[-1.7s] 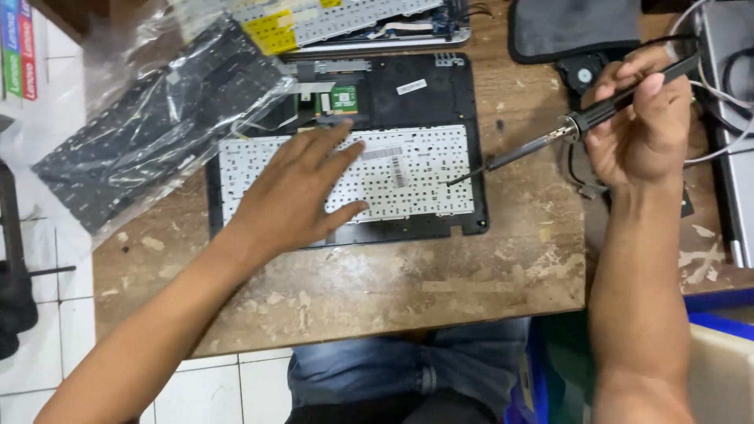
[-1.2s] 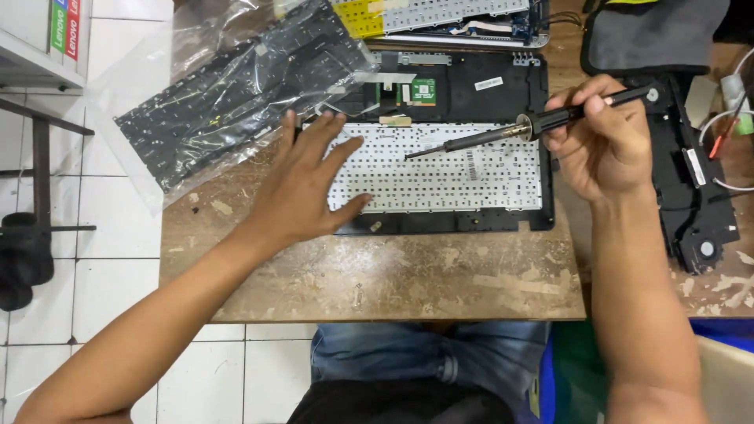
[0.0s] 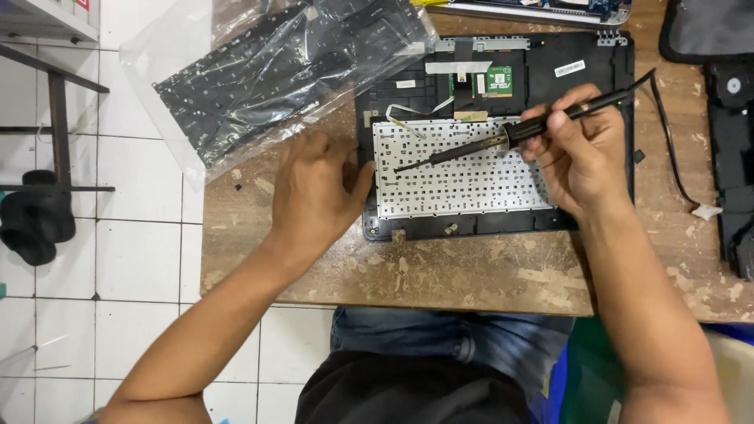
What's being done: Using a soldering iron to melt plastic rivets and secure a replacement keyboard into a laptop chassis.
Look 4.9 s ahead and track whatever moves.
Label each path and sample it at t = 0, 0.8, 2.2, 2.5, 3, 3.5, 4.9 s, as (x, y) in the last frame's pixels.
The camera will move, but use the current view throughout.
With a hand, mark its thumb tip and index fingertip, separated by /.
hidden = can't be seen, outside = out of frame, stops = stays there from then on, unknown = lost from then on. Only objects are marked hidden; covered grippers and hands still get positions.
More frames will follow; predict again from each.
black soldering iron: (511, 134) (517, 135) (593, 117) (592, 115) (583, 127) (598, 123) (570, 124)
black laptop chassis with white-backed keyboard: (496, 134) (510, 139) (559, 125) (564, 123) (566, 122) (567, 118) (576, 114)
left hand: (370, 164)/(358, 151) (386, 196)/(366, 157) (445, 129)/(446, 124) (443, 128)/(442, 131) (433, 127)/(430, 129) (443, 145)/(452, 114) (455, 141)/(460, 117)
right hand: (550, 117)/(558, 114) (563, 106)/(561, 109) (654, 90)/(642, 101) (644, 98)/(648, 100) (641, 111)/(639, 110) (654, 108)/(645, 115) (623, 111)/(619, 111)

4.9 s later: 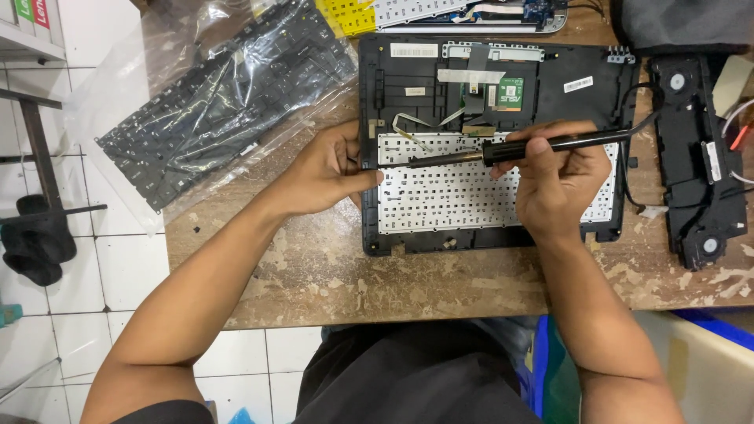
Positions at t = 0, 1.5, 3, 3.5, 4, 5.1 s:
black soldering iron: (495, 152) (496, 151) (494, 148) (529, 141) (522, 135) (531, 128)
black laptop chassis with white-backed keyboard: (496, 145) (495, 147) (495, 147) (495, 145) (496, 148) (496, 161)
left hand: (384, 180)/(386, 157) (385, 172)/(385, 151) (377, 175)/(388, 149) (374, 172)/(390, 148) (371, 166)/(384, 158) (385, 174)/(355, 193)
right hand: (539, 140)/(540, 136) (536, 137)/(538, 138) (528, 131)/(539, 136) (579, 122)/(574, 139) (566, 112)/(563, 125) (576, 119)/(573, 117)

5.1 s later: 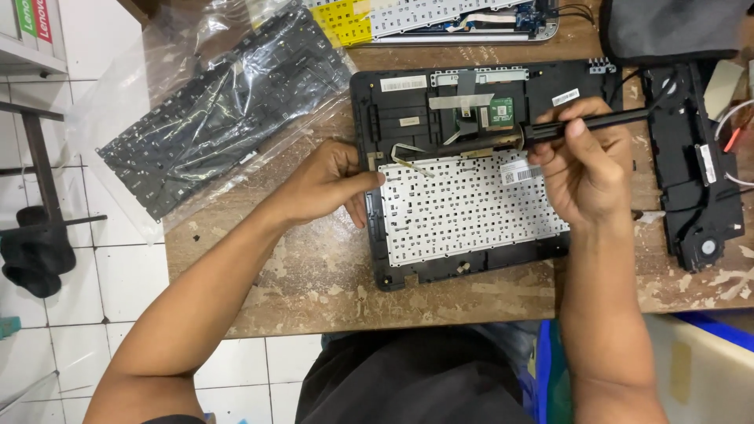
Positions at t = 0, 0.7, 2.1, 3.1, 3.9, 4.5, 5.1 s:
black soldering iron: (525, 134) (521, 140) (513, 141) (493, 171) stops
left hand: (383, 182)/(353, 200) (375, 176)/(377, 194) (375, 178)/(376, 168) (368, 182)/(375, 172) stops
right hand: (570, 125)/(566, 123) (565, 119)/(552, 123) (565, 126)/(556, 138) (533, 164)/(530, 173) (531, 162)/(527, 171) stops

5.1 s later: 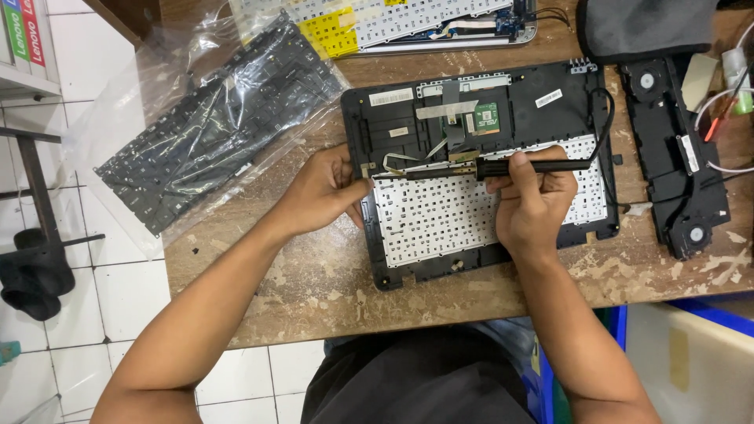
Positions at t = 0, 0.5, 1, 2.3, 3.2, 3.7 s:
right hand: (517, 155)/(514, 166) (514, 156)/(512, 167) (515, 158)/(514, 167) (513, 168)/(520, 169) (532, 164)/(535, 164) (522, 160)/(527, 166)

